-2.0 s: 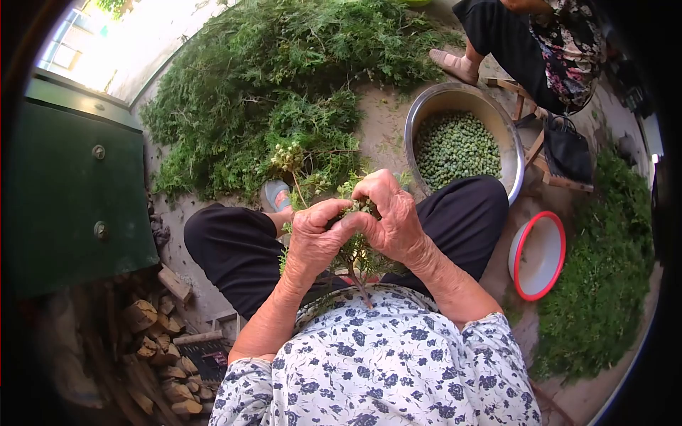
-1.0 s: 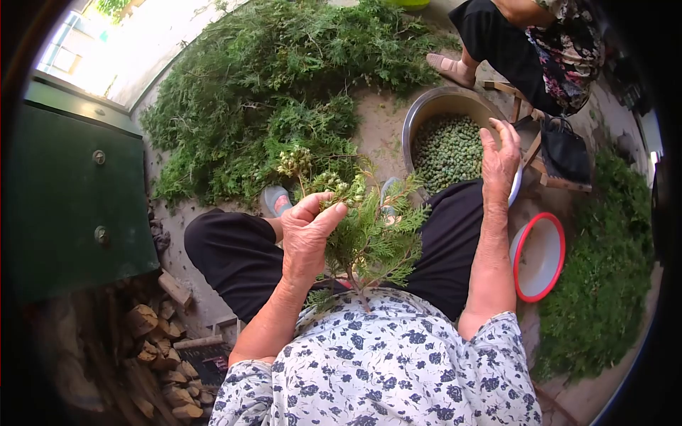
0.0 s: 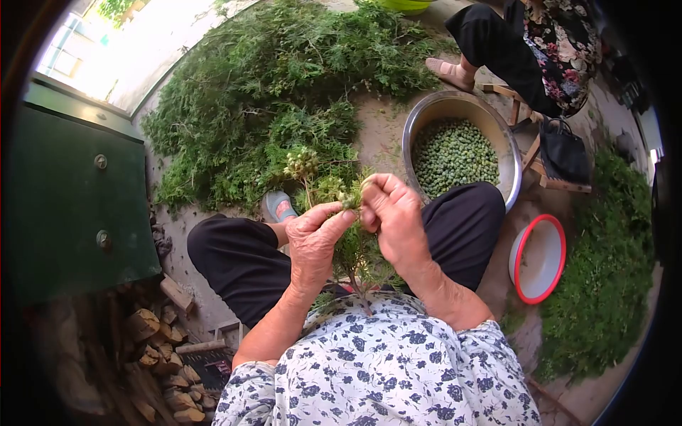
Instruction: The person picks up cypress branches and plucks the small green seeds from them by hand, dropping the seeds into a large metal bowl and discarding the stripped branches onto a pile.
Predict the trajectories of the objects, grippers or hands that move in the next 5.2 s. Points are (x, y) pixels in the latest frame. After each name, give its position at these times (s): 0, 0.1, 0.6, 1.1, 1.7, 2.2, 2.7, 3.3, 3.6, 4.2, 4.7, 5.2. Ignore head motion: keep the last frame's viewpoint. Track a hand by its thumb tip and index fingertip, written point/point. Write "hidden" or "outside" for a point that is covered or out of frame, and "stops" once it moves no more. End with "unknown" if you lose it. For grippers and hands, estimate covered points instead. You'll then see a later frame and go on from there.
cypress branch with green seeds: (352, 229) (357, 225) (356, 228) (354, 234) (355, 235) (360, 234) (362, 229) (357, 230) (365, 234) (363, 246) (365, 237) (358, 238)
left hand: (348, 217)/(345, 207) (346, 219)/(343, 208) (352, 225)/(347, 211) (352, 219)/(353, 213) (352, 219)/(350, 216) (353, 221)/(353, 218) (329, 194)/(336, 202) (346, 200)/(348, 202) (366, 213)/(334, 172) (371, 221)/(343, 171) (337, 192)/(333, 170) (349, 198)/(338, 172)
right hand: (366, 186)/(364, 184) (386, 170)/(383, 169) (378, 191)/(366, 188) (361, 211)/(358, 205) (363, 201)/(354, 197) (399, 172)/(391, 173) (484, 142)/(486, 128) (363, 205)/(363, 197) (386, 187)/(379, 175) (362, 211)/(358, 210) (381, 188)/(373, 187) (357, 209)/(352, 206)

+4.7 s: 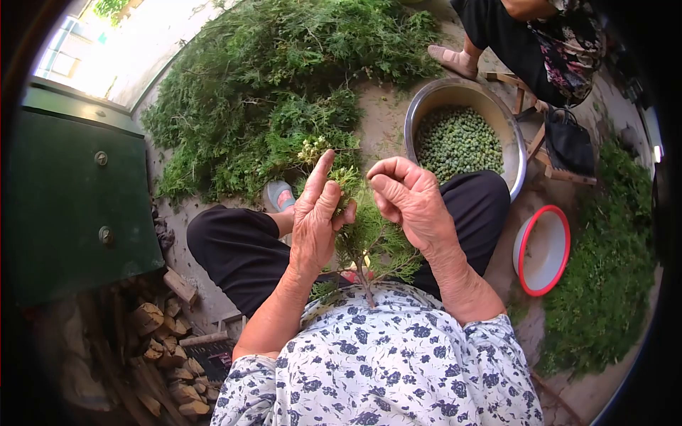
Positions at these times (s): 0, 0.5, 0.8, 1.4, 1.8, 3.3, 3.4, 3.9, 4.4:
cypress branch with green seeds: (364, 227) (358, 229) (363, 224) (368, 219) (356, 198) (335, 214) (335, 217) (338, 205) (350, 229)
left hand: (335, 181)/(331, 158) (347, 187)/(337, 160) (341, 189)/(331, 159) (324, 183)/(332, 171) (314, 182)/(327, 171) (328, 199)/(328, 189) (327, 200)/(329, 191) (345, 206)/(350, 199) (356, 211)/(357, 213)
right hand: (381, 176)/(373, 175) (357, 198)/(351, 195) (396, 166)/(398, 158) (412, 197)/(403, 190) (344, 260)/(335, 232) (356, 194)/(350, 180) (349, 201)/(343, 183) (365, 183)/(358, 175) (346, 208)/(346, 195)

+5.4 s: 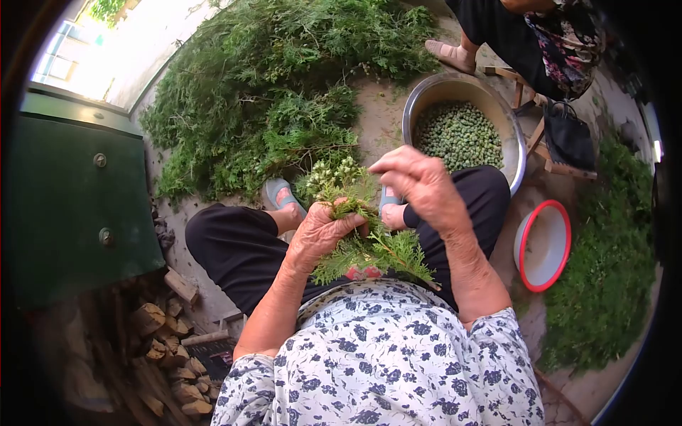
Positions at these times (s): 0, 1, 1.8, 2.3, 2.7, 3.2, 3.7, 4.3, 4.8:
cypress branch with green seeds: (360, 226) (348, 201) (364, 166) (318, 168) (272, 158) (300, 116) (312, 124) (318, 133) (316, 143)
left hand: (366, 215)/(368, 221) (336, 172)/(343, 185) (275, 183)/(280, 178) (301, 201)/(290, 202) (254, 178)/(267, 179) (303, 149)/(298, 148) (323, 159)/(318, 164) (256, 154)/(268, 151) (299, 162)/(302, 138)
right hand: (384, 181)/(377, 173) (409, 221)/(404, 181) (381, 187)/(385, 176) (324, 196)/(333, 177) (292, 179)/(297, 164) (309, 138)/(313, 132) (332, 148)/(331, 130) (325, 155)/(328, 147) (326, 170)/(328, 155)

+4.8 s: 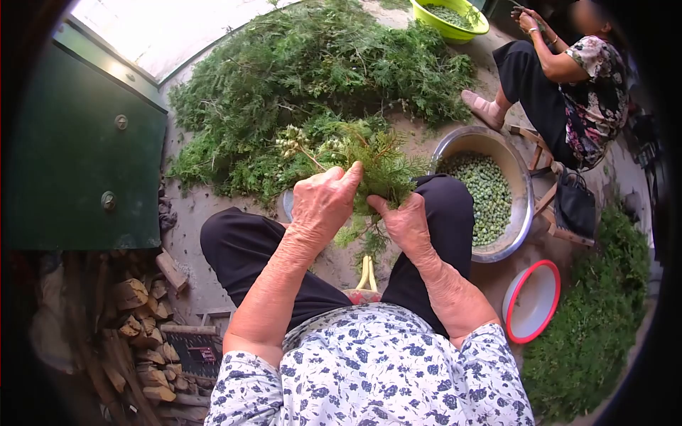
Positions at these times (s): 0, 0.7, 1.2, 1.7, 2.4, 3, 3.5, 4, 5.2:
cypress branch with green seeds: (368, 173) (364, 173) (337, 158) (367, 163) (330, 151) (314, 119) (315, 116) (303, 105) (295, 99)
left hand: (348, 186)/(357, 165) (309, 150)/(313, 157) (479, 93)/(478, 94) (295, 120)/(300, 121) (318, 96)/(319, 92) (278, 76)/(284, 65) (273, 66)/(280, 56) (277, 55)/(283, 45) (257, 67)/(261, 43)
right hand: (371, 199)/(375, 187) (376, 201)/(379, 191) (366, 192)/(377, 198) (382, 191)/(383, 180) (371, 200)/(353, 169) (363, 178)/(346, 149) (341, 114)/(341, 98) (339, 91)/(342, 88) (336, 110)/(334, 110)

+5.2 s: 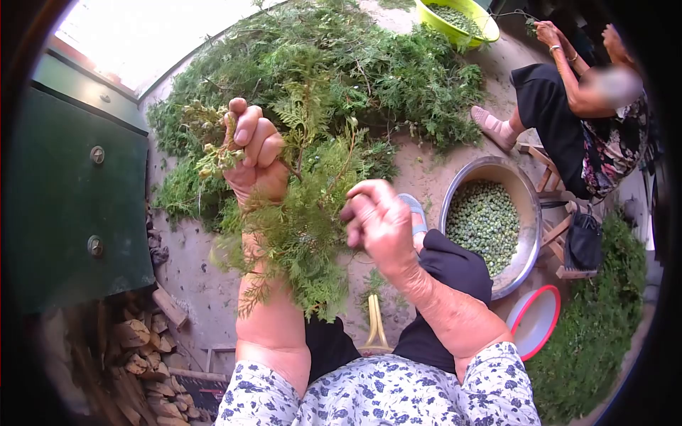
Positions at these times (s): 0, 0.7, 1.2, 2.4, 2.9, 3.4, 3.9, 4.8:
cypress branch with green seeds: (298, 202) (312, 194) (342, 193) (339, 197) (356, 198) (360, 186) (366, 188) (371, 189)
left hand: (233, 151)/(236, 101) (233, 119)/(242, 107) (292, 132)/(313, 118) (305, 123)/(313, 112) (342, 136)/(346, 136) (364, 147)/(362, 148) (384, 158)/(376, 164) (378, 149)/(369, 158)
right hand: (353, 199)/(349, 195) (402, 143)/(389, 142) (397, 137)/(387, 144) (438, 120)/(424, 117) (374, 141)/(369, 135) (378, 135)/(383, 125) (375, 134)/(402, 130) (380, 132)/(393, 140)

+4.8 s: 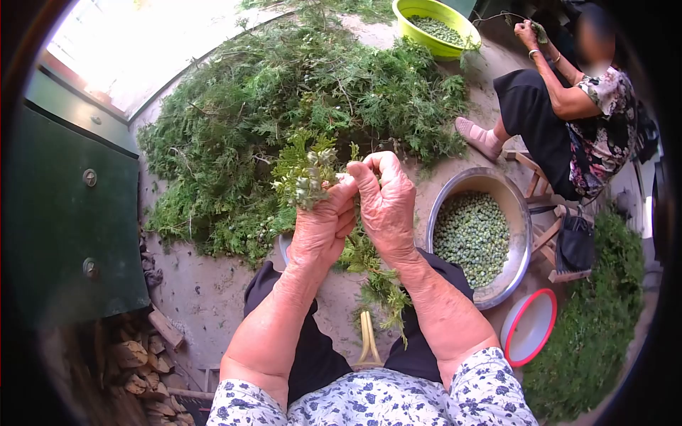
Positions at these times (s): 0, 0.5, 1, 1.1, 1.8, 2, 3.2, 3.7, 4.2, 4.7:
cypress branch with green seeds: (346, 218) (343, 219) (344, 221) (344, 221) (343, 221) (342, 217) (336, 231) (341, 230) (346, 228) (341, 221)
left hand: (352, 179)/(343, 188) (335, 168)/(331, 180) (339, 168)/(335, 183) (334, 167)/(332, 182) (344, 179)/(342, 179) (344, 184)/(341, 185) (300, 164)/(298, 173) (297, 159)/(311, 160) (337, 174)/(336, 174) (337, 172)/(335, 157)
right hand: (352, 162)/(367, 168) (369, 157)/(360, 160) (368, 166)/(359, 172) (368, 162)/(359, 166) (373, 162)/(364, 166) (363, 176)/(349, 167) (525, 202)/(518, 202) (422, 164)/(413, 157) (376, 178)/(360, 165) (387, 168)/(388, 158)

